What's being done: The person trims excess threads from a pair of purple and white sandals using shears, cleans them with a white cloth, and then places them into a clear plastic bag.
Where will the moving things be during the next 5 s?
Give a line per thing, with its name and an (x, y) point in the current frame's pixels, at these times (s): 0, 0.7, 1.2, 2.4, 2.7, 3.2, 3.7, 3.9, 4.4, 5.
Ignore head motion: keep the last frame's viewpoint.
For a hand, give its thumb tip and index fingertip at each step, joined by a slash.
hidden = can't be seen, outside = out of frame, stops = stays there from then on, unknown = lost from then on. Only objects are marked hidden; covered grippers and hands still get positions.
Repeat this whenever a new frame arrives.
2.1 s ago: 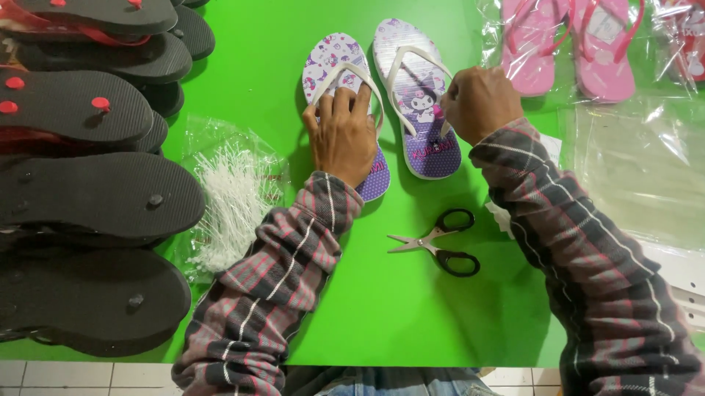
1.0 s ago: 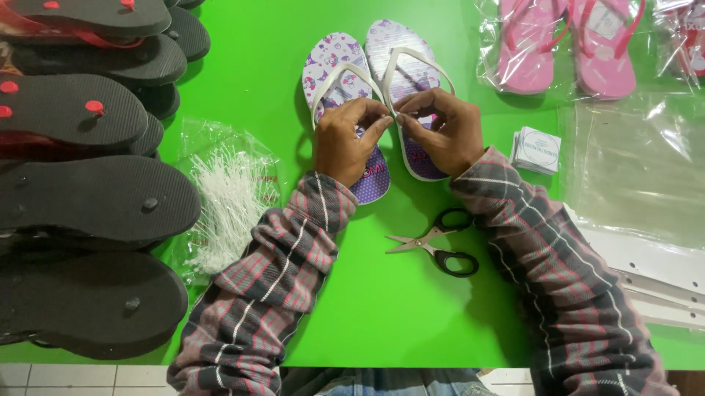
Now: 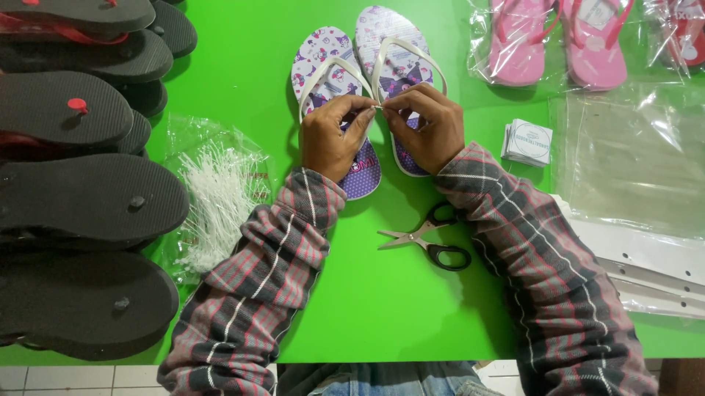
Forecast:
left hand: (374, 107)/(376, 107) (375, 108)/(377, 106) (377, 109)/(375, 111) (379, 115)/(378, 116) (375, 111)/(376, 110) (379, 115)/(377, 116) (382, 117)/(380, 119) (382, 117)/(380, 120) (380, 118)/(380, 120) (374, 112)/(375, 112)

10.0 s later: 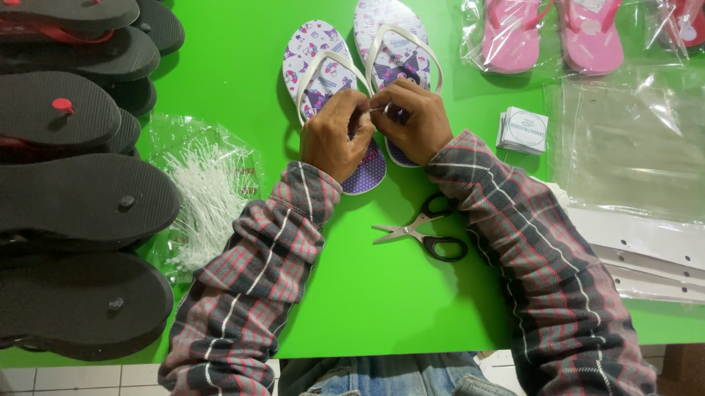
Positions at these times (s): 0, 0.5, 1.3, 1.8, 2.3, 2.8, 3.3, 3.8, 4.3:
left hand: (366, 113)/(366, 112) (365, 111)/(364, 110) (372, 109)/(369, 109) (373, 112)/(372, 114) (372, 110)/(369, 111) (374, 112)/(372, 115) (375, 114)/(372, 115) (375, 112)/(369, 112) (388, 126)/(389, 127)
right hand: (372, 109)/(369, 106) (370, 109)/(371, 106) (381, 107)/(378, 105) (380, 111)/(376, 107) (380, 110)/(376, 108) (379, 113)/(376, 113) (379, 115)/(376, 113) (485, 114)/(485, 98) (625, 271)/(621, 212)

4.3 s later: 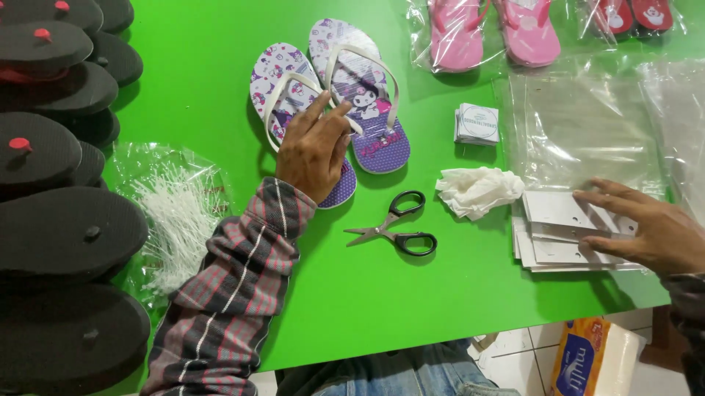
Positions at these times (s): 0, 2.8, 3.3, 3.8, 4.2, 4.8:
clear plastic bag: (677, 143) hidden hidden hidden outside (385, 8)
left hand: (347, 132)/(348, 133) (357, 141)/(354, 138) (371, 143)/(357, 123) (377, 66)/(370, 23) outside outside

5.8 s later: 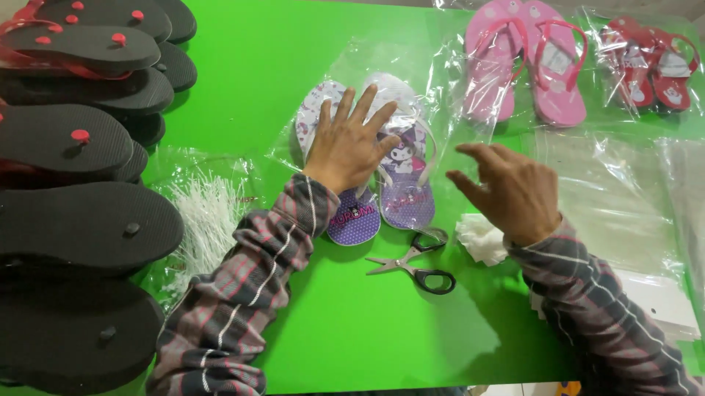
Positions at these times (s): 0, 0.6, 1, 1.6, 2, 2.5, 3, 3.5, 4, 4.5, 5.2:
clear plastic bag: (369, 132) (383, 133) (407, 111) (395, 104) (364, 165) (354, 171) (354, 171) (354, 170) (358, 169) (385, 184) (392, 195)
left hand: (402, 135)/(394, 100) (396, 145)/(389, 106) (408, 117)/(396, 53) (414, 116)/(396, 62) (392, 142)/(390, 106) (393, 143)/(395, 114) (390, 140)/(394, 112) (390, 140)/(396, 113) (386, 141)/(389, 115) (385, 146)/(391, 113) (454, 220)/(441, 154)
right hand: (450, 176)/(460, 151) (415, 235)/(397, 197) (477, 150)/(475, 146) (520, 105)/(509, 102) (480, 130)/(483, 114) (434, 150)/(418, 119) (436, 134)/(421, 116) (439, 130)/(437, 126) (487, 179)/(488, 172) (568, 246)/(559, 236) (562, 210)/(571, 183)

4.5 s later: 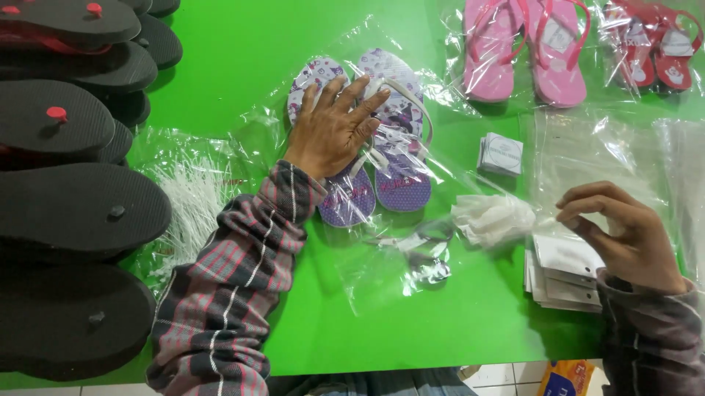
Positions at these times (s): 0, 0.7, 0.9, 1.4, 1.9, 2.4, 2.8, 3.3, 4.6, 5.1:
purple and white sandal: (332, 142) (332, 142) (332, 142) (332, 142) (332, 142) (332, 142) (332, 142) (332, 142) (439, 141) (653, 211)
purple and white sandal: (394, 130) (394, 130) (394, 130) (394, 130) (394, 130) (394, 130) (394, 130) (394, 130) (467, 94) (697, 57)
clear plastic bag: (380, 165) (387, 176) (389, 176) (390, 177) (394, 178) (394, 183) (391, 178) (382, 157) (307, 112) (315, 107)
left hand: (379, 125)/(385, 90) (450, 200)/(438, 132) (451, 260)/(461, 187) (451, 289)/(460, 221) (453, 284)/(451, 216) (503, 263)/(477, 183) (450, 216)/(458, 205) (425, 134)/(432, 114) (305, 0)/outside (393, 119)/(385, 117)
right hand: (566, 226)/(556, 217) (560, 189)/(570, 162) (564, 185)/(583, 154) (544, 191)/(572, 154) (564, 185)/(559, 170) (584, 214)/(552, 193) (562, 222)/(524, 201) (534, 220)/(510, 212) (488, 106)/(496, 108) (653, 194)/(648, 200)

